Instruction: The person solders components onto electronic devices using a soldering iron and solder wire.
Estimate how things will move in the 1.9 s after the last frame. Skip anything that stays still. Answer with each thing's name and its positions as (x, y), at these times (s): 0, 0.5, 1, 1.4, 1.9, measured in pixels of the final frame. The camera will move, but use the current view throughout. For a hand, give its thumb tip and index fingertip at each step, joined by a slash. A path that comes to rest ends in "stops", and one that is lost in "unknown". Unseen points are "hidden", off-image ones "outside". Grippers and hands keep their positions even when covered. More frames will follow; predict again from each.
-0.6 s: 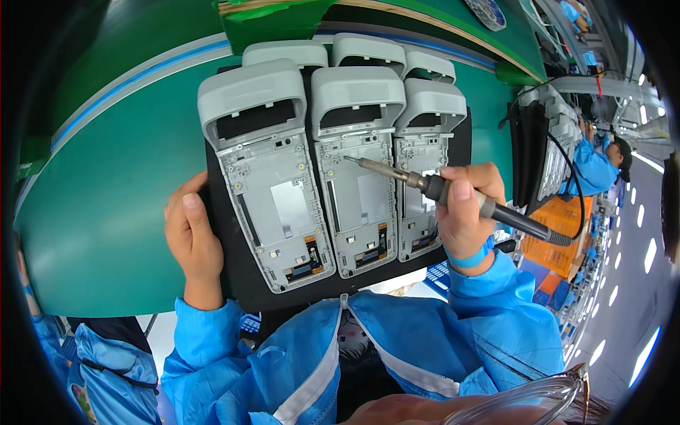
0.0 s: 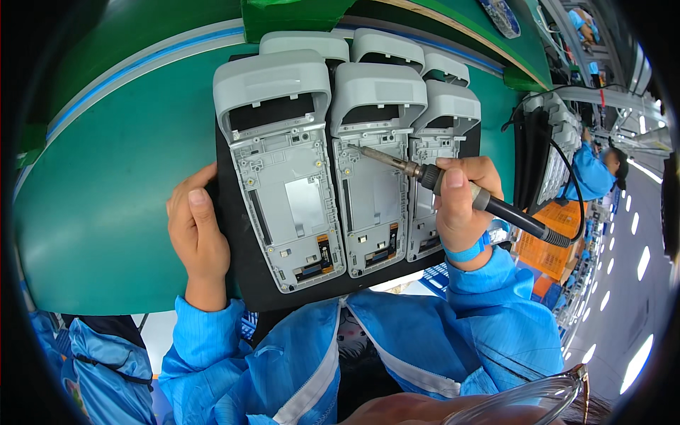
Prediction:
soldering iron: (452, 185) (452, 186) (453, 184) (468, 188) (382, 192)
left hand: (198, 191)/(214, 171) (199, 190)/(214, 170) (200, 189)/(215, 169) (202, 187)/(216, 170) (231, 182)/(223, 165)
right hand: (444, 174)/(444, 175) (442, 172)/(442, 175) (446, 171)/(444, 173) (468, 173)/(462, 177) (355, 178)/(362, 170)

